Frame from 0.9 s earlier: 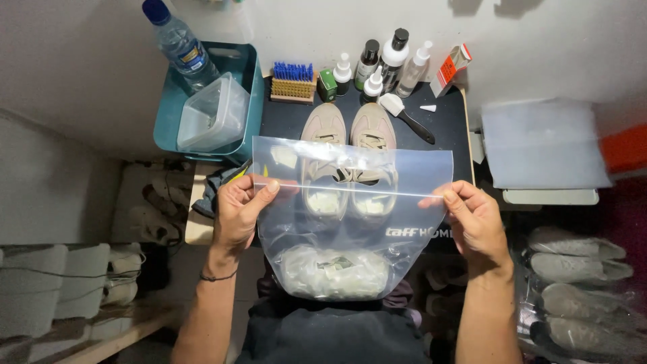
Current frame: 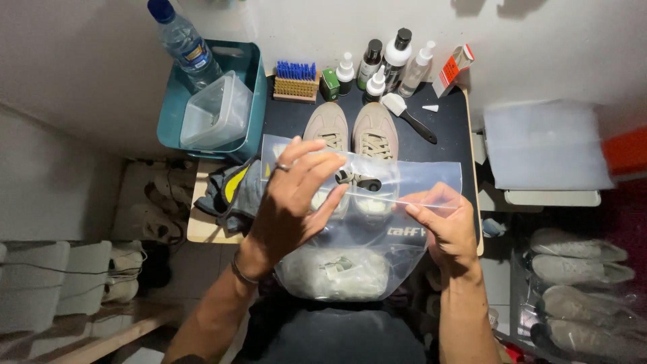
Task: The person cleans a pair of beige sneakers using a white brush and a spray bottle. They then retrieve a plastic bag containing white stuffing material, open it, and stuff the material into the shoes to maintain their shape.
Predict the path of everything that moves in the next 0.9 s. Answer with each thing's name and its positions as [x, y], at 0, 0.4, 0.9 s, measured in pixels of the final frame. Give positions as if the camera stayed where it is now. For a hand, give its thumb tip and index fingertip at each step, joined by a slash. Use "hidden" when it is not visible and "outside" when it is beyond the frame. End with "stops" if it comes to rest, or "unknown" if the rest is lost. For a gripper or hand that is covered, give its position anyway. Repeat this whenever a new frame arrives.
clear zip plastic bag with white contents: [352, 222] [358, 226] [363, 230]
left hand: [347, 186]/[347, 162] [388, 208]/[402, 180] [397, 210]/[402, 170]
right hand: [405, 206]/[420, 212] [406, 208]/[430, 214] [402, 209]/[430, 201]

